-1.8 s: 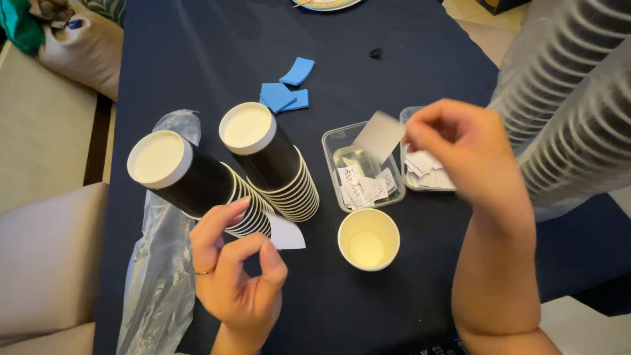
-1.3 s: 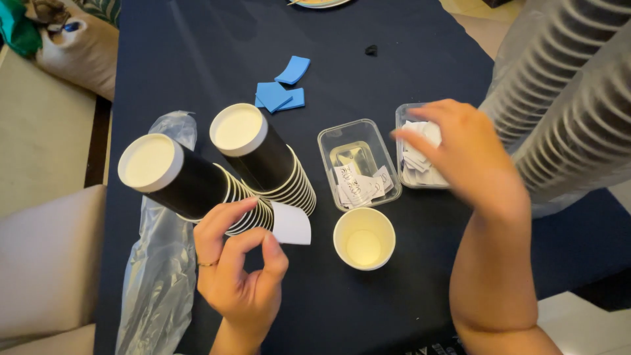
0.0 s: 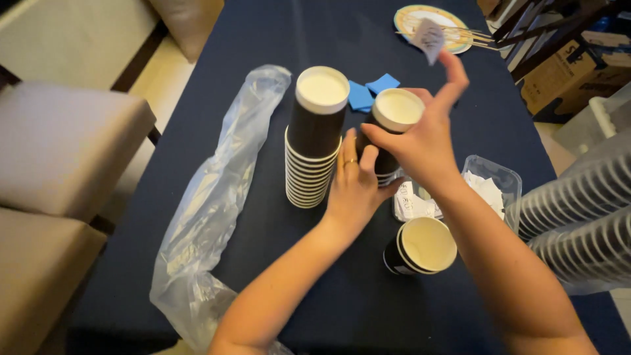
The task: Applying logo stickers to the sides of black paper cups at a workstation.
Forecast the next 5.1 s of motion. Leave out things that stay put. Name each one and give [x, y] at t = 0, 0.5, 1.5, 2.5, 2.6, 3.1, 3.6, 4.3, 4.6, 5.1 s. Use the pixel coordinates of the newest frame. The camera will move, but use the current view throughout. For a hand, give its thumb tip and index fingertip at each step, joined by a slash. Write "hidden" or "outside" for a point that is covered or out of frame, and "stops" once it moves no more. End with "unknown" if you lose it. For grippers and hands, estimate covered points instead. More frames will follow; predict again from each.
black paper cup: [393, 128] [453, 108] [417, 203] [433, 197] [432, 198] [438, 200] [464, 212] [504, 213] [505, 193] [483, 219]
white MC Coffee logo sticker: [428, 39] [432, 112] [443, 288] [449, 217] [448, 217] [446, 222] [465, 239] hidden hidden hidden
left hand: [404, 176]/[369, 146] [403, 183]/[361, 132] [385, 179]/[426, 190] [407, 190]/[415, 160] [406, 191]/[413, 162] [442, 231]/[417, 173] [459, 234]/[428, 171] [476, 283]/[445, 169] [430, 212]/[398, 146] [411, 206]/[387, 150]
right hand: [364, 125]/[437, 57] [450, 110]/[586, 69] [481, 291]/[420, 248] [473, 214]/[478, 223] [472, 214]/[476, 223] [464, 220]/[469, 225] [514, 213]/[520, 190] [471, 253]/[522, 150] [449, 222]/[490, 153] [478, 172]/[480, 158]

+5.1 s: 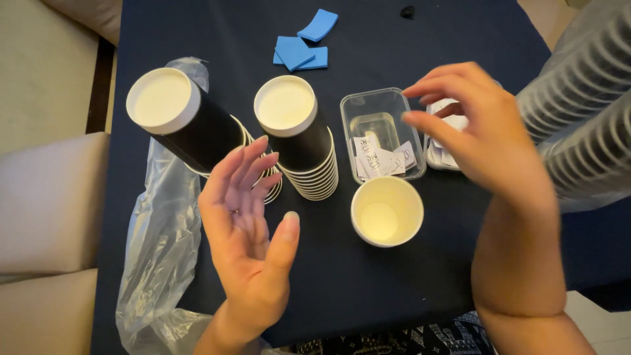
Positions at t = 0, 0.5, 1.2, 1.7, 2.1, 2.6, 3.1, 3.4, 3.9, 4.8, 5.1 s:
white MC Coffee logo sticker: hidden hidden [380, 189] [348, 197] [324, 194] [316, 201] [320, 207] [321, 208] [339, 197] [349, 197] [346, 197]
blank sticker backing paper: hidden hidden hidden hidden hidden hidden hidden hidden hidden [449, 94] [458, 106]
left hand: [289, 218]/[241, 157] [284, 218]/[247, 162] [359, 226]/[358, 205] [330, 212]/[332, 205] [338, 210]/[345, 196] [344, 221]/[327, 201] [346, 229]/[329, 206] [346, 228]/[330, 207] [369, 242]/[350, 209] [331, 217]/[323, 207] [335, 231]/[324, 218]
right hand: [407, 118]/[407, 99] [411, 137]/[404, 137] [373, 183]/[370, 168] [355, 224]/[359, 201] [356, 208]/[356, 209] [361, 219]/[356, 221] [365, 226]/[359, 227] [365, 228]/[361, 227] [368, 231]/[365, 230] [476, 92]/[472, 102] [497, 103]/[489, 111]

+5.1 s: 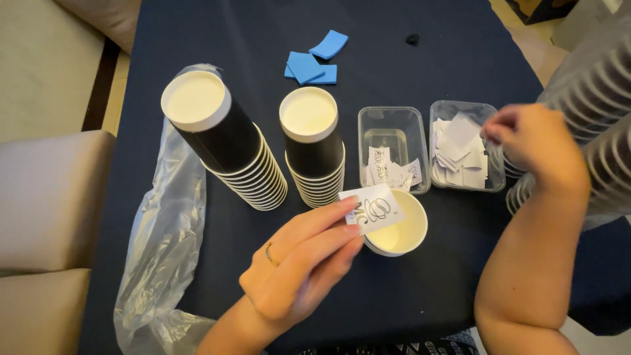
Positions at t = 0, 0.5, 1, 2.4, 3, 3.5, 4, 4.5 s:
black paper cup: [312, 131] [312, 131] [312, 131] [336, 211] [375, 223] [375, 231] [375, 229] [367, 225]
white MC Coffee logo sticker: [372, 208] [380, 204] [383, 48] [512, 129] [391, 267] [384, 260] [384, 256] [369, 252]
left hand: [359, 240]/[349, 227] [377, 245]/[368, 229] [355, 176]/[275, 144] [377, 264]/[345, 200] [344, 243]/[326, 160] [347, 260]/[328, 163] [369, 249]/[319, 165] [338, 239]/[306, 164]
right hand: [498, 131]/[489, 138] [420, 211]/[408, 198] [366, 147]/[397, 85] [521, 191]/[531, 154] [415, 262]/[420, 255] [399, 259]/[409, 254] [382, 249]/[419, 229] [379, 265]/[434, 235]

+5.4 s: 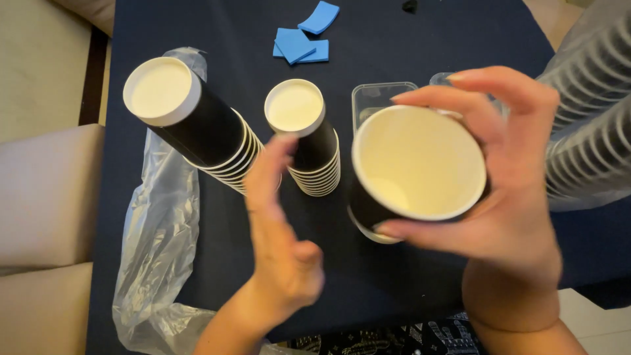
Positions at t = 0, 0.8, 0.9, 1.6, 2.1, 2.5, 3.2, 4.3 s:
black paper cup: [416, 172] [381, 199] stops
white MC Coffee logo sticker: hidden hidden hidden hidden [379, 134] [389, 132] [368, 135] [320, 203]
left hand: [306, 254]/[280, 151] [319, 161]/[247, 118] [315, 169]/[241, 130] [311, 183]/[263, 142] [310, 184]/[291, 149] [314, 184]/[306, 154] [346, 203]/[345, 167] [341, 230]/[323, 209]
right hand: [381, 239]/[462, 90] [394, 131]/[399, 118] [384, 140]/[383, 131] [366, 163]/[372, 137] [378, 122]/[377, 126] [386, 127]/[394, 126] [387, 127]/[390, 133] [361, 220]/[358, 216]

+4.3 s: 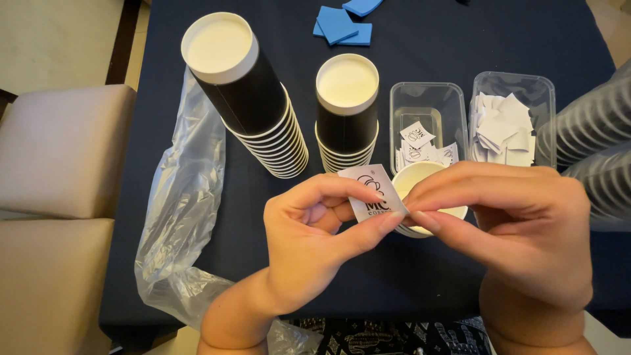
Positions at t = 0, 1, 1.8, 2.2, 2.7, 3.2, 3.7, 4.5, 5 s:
white MC Coffee logo sticker: [372, 192] [374, 195] [376, 195] [377, 194] [377, 195] [379, 195] [378, 196] [398, 183] [419, 188]
left hand: [392, 224]/[375, 199] [393, 230]/[377, 202] [396, 231]/[381, 201] [396, 231]/[379, 200] [395, 233]/[381, 201] [397, 233]/[382, 201] [398, 232]/[383, 201] [406, 220]/[406, 202] [405, 215]/[408, 206]
right hand: [415, 216]/[412, 212] [419, 220]/[412, 217] [419, 219]/[415, 220] [421, 214]/[414, 216] [419, 216]/[417, 220] [417, 213]/[415, 217] [420, 216]/[417, 220] [425, 212]/[430, 217] [420, 215]/[421, 219]

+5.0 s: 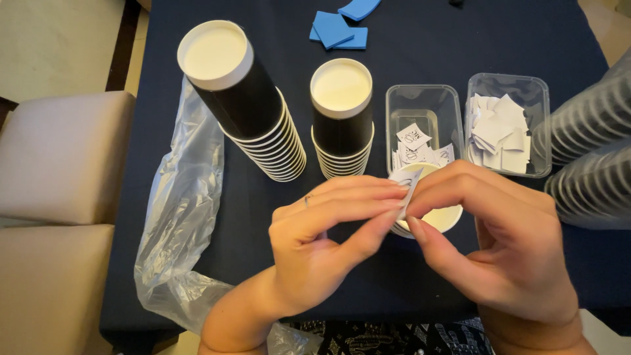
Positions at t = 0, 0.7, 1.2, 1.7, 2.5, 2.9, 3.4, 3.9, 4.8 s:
black paper cup: [342, 106] [342, 106] [342, 106] [342, 106] [332, 107] [446, 57] [352, 175] [388, 182] [397, 190]
white MC Coffee logo sticker: [408, 188] [367, 175] [349, 190] [397, 191] [310, 25] [367, 98] [511, 285] [411, 225] [413, 218]
blank sticker backing paper: hidden [511, 93] [526, 116] hidden hidden hidden hidden hidden hidden
left hand: [395, 216]/[397, 207] [328, 180]/[336, 176] [322, 192]/[321, 189] [375, 242]/[374, 226] [368, 146]/[294, 98] [381, 162]/[276, 98] [338, 187]/[364, 138] [361, 187]/[348, 108] [386, 205]/[366, 114]
right hand: [410, 216]/[410, 219] [557, 100]/[552, 104] [568, 112]/[540, 117] [435, 219]/[433, 207] [315, 134]/[328, 30] [399, 113]/outside [410, 323]/[470, 229] [422, 223]/[431, 221] [414, 193]/[453, 223]

